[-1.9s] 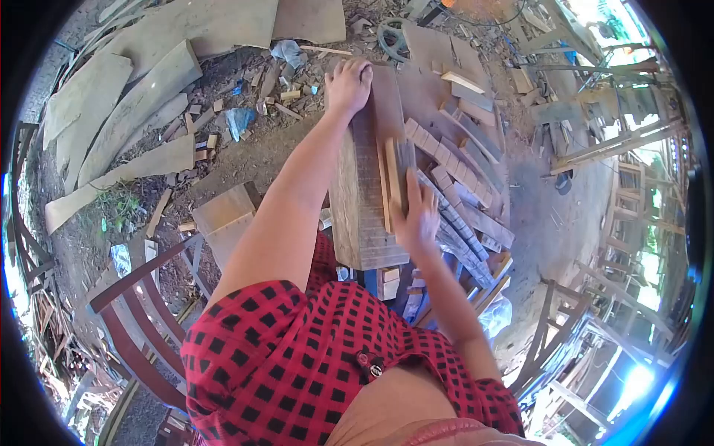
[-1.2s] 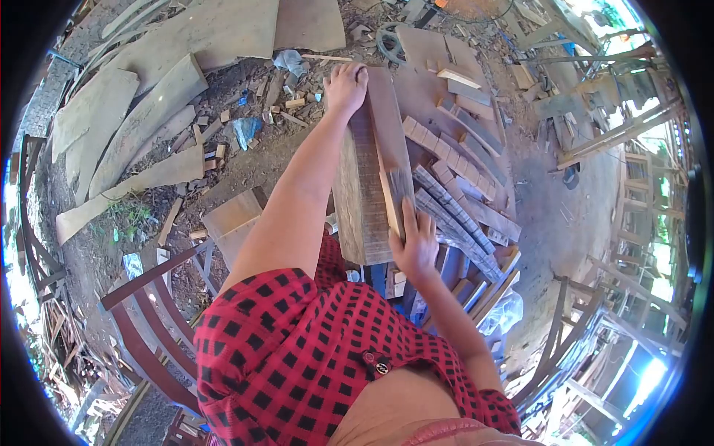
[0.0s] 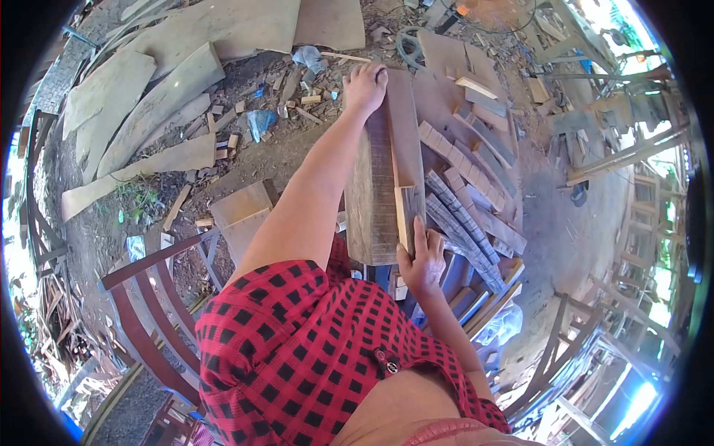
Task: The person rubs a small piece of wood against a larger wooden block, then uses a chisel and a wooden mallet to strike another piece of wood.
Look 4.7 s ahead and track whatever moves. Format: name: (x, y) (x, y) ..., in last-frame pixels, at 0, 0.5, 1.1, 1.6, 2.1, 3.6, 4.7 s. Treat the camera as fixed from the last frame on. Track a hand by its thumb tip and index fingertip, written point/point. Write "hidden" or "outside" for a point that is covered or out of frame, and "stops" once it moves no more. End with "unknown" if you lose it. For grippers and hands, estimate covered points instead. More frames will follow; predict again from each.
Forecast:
small wooden sanding block: (408, 220) (402, 76) (409, 215) (406, 77) (410, 227) (408, 98) (403, 85)
right hand: (403, 248)/(420, 217) (397, 86)/(412, 60) (403, 244)/(420, 213) (402, 87)/(416, 63) (404, 253)/(423, 222) (403, 110)/(417, 81) (396, 94)/(411, 66)

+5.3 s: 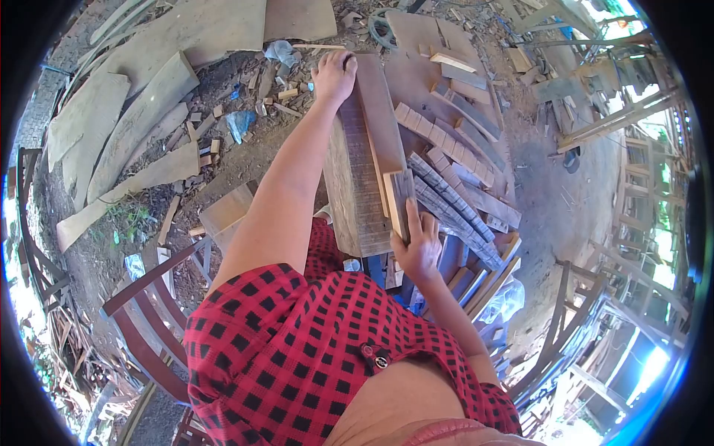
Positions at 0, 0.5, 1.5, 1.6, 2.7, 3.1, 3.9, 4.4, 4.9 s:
small wooden sanding block: (400, 204) (375, 71) (475, 313) (475, 319) (474, 307) (419, 213) (378, 95) (391, 177) (370, 89)
left hand: (354, 61)/(350, 56) (355, 61)/(353, 55) (402, 131)/(385, 90) (415, 141)/(391, 96) (417, 140)/(382, 102) (433, 194)/(433, 172) (389, 66)/(392, 55) (408, 157)/(406, 134) (376, 63)/(379, 53)
right hand: (397, 235)/(411, 200) (370, 80)/(382, 50) (459, 328)/(482, 317) (460, 331)/(482, 323) (462, 323)/(484, 311) (411, 230)/(432, 205) (374, 116)/(392, 83) (388, 208)/(406, 177) (367, 112)/(380, 80)

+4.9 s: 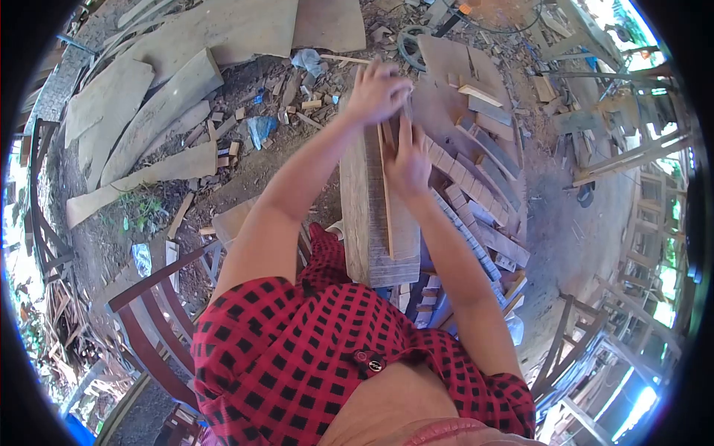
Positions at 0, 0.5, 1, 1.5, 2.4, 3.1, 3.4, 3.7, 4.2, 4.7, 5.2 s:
small wooden sanding block: (396, 123) (400, 193) (399, 168) (398, 174) (405, 109) (398, 199) (388, 105) (395, 197) (399, 189) (392, 140) (393, 138)
left hand: (404, 94)/(409, 84) (413, 161)/(417, 145) (406, 140)/(412, 125) (412, 145)/(417, 125) (417, 83)/(418, 71) (408, 169)/(413, 148) (396, 80)/(400, 66) (407, 165)/(413, 146) (414, 165)/(419, 148) (407, 111)/(411, 100) (406, 111)/(410, 100)
right hand: (390, 146)/(407, 115) (391, 216)/(413, 186) (391, 195)/(410, 162) (391, 199)/(410, 168) (400, 132)/(417, 103) (390, 222)/(407, 191) (384, 130)/(400, 98) (387, 223)/(406, 190) (391, 217)/(410, 187) (387, 157)/(403, 128) (388, 159)/(404, 129)

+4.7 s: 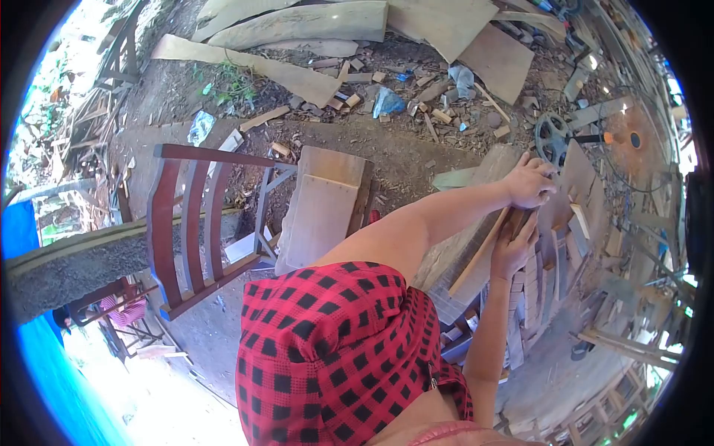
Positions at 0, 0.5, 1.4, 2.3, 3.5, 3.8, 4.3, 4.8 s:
small wooden sanding block: (521, 212) (522, 211) (519, 212) (519, 213) (519, 213) (520, 213) (527, 207) (531, 199)
left hand: (544, 200)/(552, 194) (544, 200)/(552, 194) (544, 199)/(551, 195) (544, 200)/(551, 195) (545, 199)/(551, 195) (544, 200)/(551, 196) (543, 202)/(554, 193) (532, 171)/(535, 161)

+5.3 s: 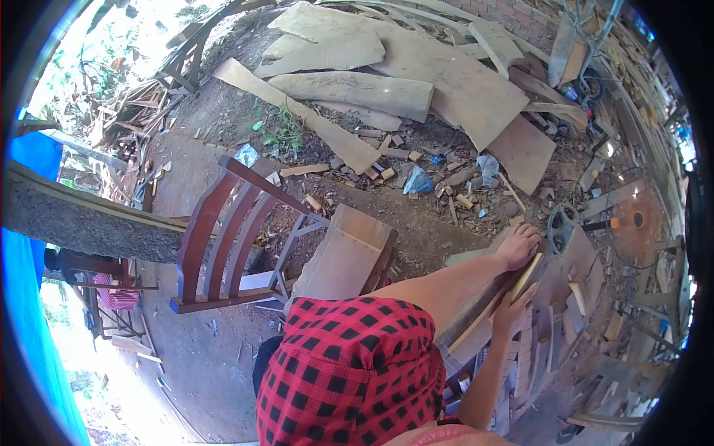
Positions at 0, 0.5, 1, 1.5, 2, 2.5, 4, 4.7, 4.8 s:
small wooden sanding block: (528, 280) (508, 307) (523, 291) (501, 314) (519, 291) (449, 410) (426, 421) stops
left hand: (535, 247)/(537, 242) (534, 246)/(537, 241) (535, 245)/(537, 240) (536, 245)/(538, 240) (536, 246)/(537, 243) (535, 242)/(534, 234) (471, 407)/(486, 400) (463, 411)/(475, 405) (464, 407)/(475, 401)
right hand: (512, 295)/(538, 283) (490, 321)/(517, 312) (504, 306)/(533, 297) (482, 330)/(513, 320) (502, 312)/(531, 302) (423, 416)/(446, 423) (328, 380)/(323, 374) (329, 366)/(329, 372) (330, 369)/(328, 376)

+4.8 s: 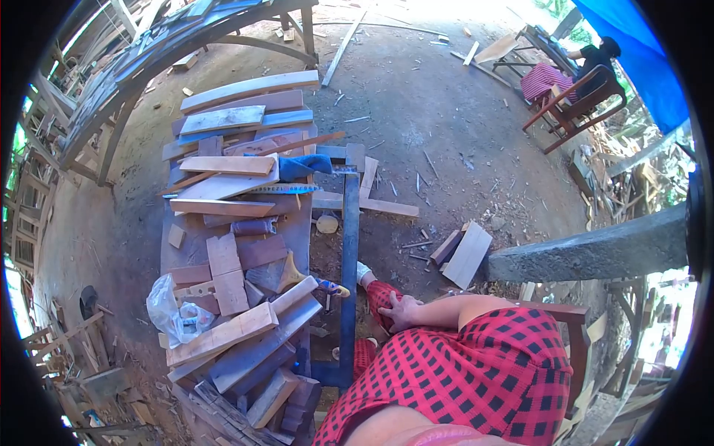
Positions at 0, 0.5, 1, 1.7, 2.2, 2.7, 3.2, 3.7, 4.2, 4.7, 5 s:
left hand: (239, 394)/(235, 399) (238, 396)/(235, 399) (249, 433)/(245, 432) outside outside outside outside outside outside (410, 415)/(399, 404) (399, 356)/(393, 345)
right hand: (392, 333)/(381, 310) (385, 332)/(375, 310) (389, 332)/(380, 312) (387, 316)/(380, 309) (388, 315)/(379, 310) (412, 325)/(406, 329) (406, 304)/(394, 300) (409, 300)/(405, 296) (410, 307)/(399, 303) (431, 313)/(424, 307) (478, 328)/(469, 308)

